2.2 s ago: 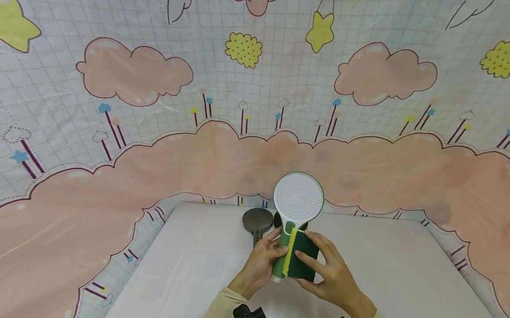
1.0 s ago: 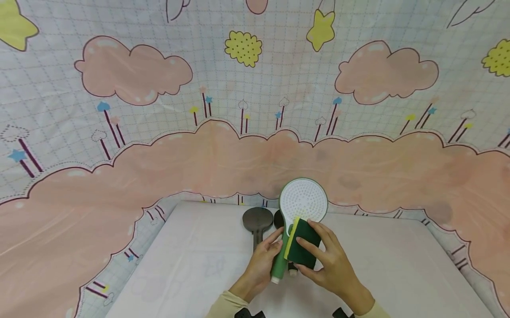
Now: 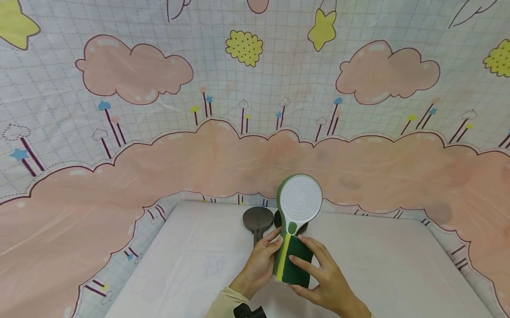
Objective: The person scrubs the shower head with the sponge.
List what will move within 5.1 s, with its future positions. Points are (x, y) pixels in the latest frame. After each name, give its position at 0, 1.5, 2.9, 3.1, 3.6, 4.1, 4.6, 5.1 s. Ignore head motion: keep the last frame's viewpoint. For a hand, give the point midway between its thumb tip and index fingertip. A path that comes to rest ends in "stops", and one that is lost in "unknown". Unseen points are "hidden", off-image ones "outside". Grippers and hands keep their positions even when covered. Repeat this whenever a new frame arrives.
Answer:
green shower head: (294, 220) (293, 221) (321, 228) (325, 230) (327, 233) (327, 235) (327, 233) (326, 229)
green and yellow sponge: (293, 261) (308, 252) (367, 250) (370, 252) (373, 255) (374, 255) (379, 258) (379, 255)
left hand: (280, 231) (283, 235) (320, 241) (324, 243) (325, 244) (325, 245) (328, 247) (324, 245)
right hand: (284, 271) (297, 262) (354, 257) (355, 258) (357, 261) (361, 262) (365, 264) (365, 260)

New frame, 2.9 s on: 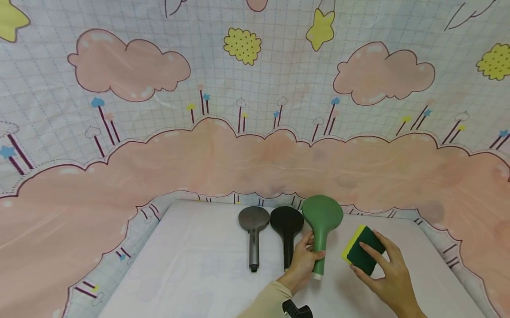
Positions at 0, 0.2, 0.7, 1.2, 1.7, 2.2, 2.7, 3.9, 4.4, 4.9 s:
green and yellow sponge: (363, 249) (366, 251) (368, 253) (370, 254) (374, 257) (375, 253) (362, 245) (337, 240) (340, 242) (341, 242)
left hand: (316, 241) (320, 242) (321, 243) (321, 244) (323, 246) (320, 244) (303, 243) (284, 245) stops
right hand: (350, 256) (351, 257) (353, 260) (357, 261) (361, 263) (361, 259) (351, 248) (326, 244) stops

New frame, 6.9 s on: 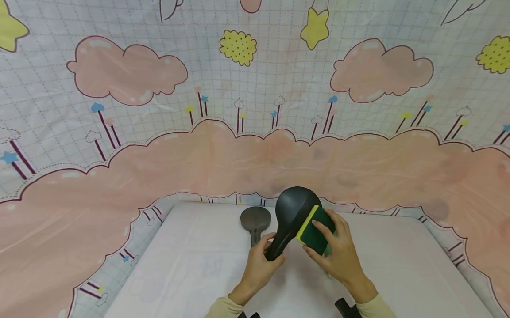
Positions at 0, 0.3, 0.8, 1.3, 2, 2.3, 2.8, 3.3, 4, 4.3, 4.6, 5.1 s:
black shower head: (290, 224) (287, 226) (284, 232) (285, 230) (285, 230) (286, 235) (286, 236) (284, 236) (289, 238) (287, 238) (283, 238) (290, 241)
green and yellow sponge: (316, 230) (314, 232) (323, 223) (311, 229) (311, 228) (319, 221) (313, 223) (305, 231) (321, 214) (310, 220) (302, 227) (308, 220)
left hand: (277, 245) (273, 247) (268, 253) (269, 251) (269, 250) (267, 254) (267, 254) (269, 253) (268, 255) (268, 254) (270, 253) (273, 256)
right hand: (303, 235) (302, 237) (312, 226) (300, 234) (300, 234) (308, 224) (303, 227) (294, 236) (311, 217) (299, 225) (291, 234) (297, 224)

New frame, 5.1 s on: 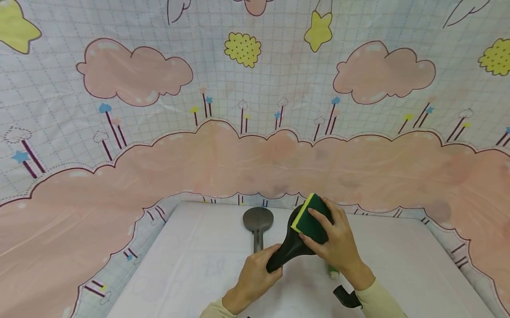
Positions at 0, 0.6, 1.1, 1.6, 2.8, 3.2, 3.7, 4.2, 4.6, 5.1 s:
black shower head: (293, 240) (286, 250) (291, 230) (294, 227) (292, 222) (292, 222) (291, 221) (289, 218) (292, 220) (288, 218)
green and yellow sponge: (312, 219) (305, 228) (307, 234) (317, 226) (327, 223) (328, 224) (311, 231) (301, 241) (311, 230) (304, 236)
left hand: (276, 255) (277, 255) (279, 251) (278, 247) (279, 242) (280, 241) (279, 240) (275, 234) (279, 235) (276, 231)
right hand: (300, 223) (291, 234) (294, 240) (306, 231) (315, 228) (316, 227) (301, 235) (289, 247) (298, 237) (292, 243)

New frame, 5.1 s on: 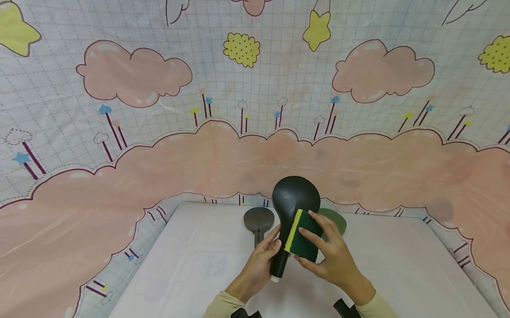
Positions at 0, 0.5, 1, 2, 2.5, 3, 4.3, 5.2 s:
green and yellow sponge: (304, 235) (297, 245) (293, 258) (298, 245) (302, 236) (298, 246) (299, 248) (295, 257)
right hand: (292, 243) (285, 253) (281, 266) (285, 254) (290, 244) (286, 256) (287, 258) (283, 266)

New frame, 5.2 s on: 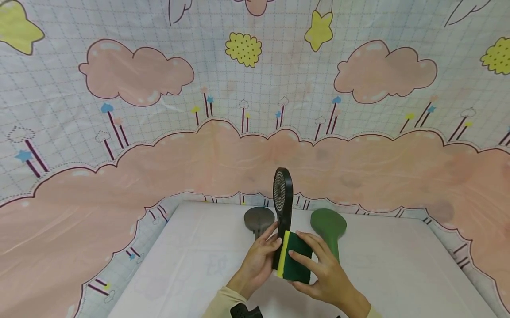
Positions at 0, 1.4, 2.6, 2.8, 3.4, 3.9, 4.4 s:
black shower head: (284, 215) (289, 229) (283, 234) (283, 234) (288, 230) (290, 236) (291, 237)
green and yellow sponge: (295, 257) (316, 233) (325, 222) (324, 223) (313, 231) (323, 219) (318, 218)
left hand: (275, 228) (276, 245) (270, 252) (270, 250) (274, 247) (274, 252) (278, 254)
right hand: (283, 266) (305, 241) (314, 228) (312, 228) (300, 238) (310, 225) (305, 223)

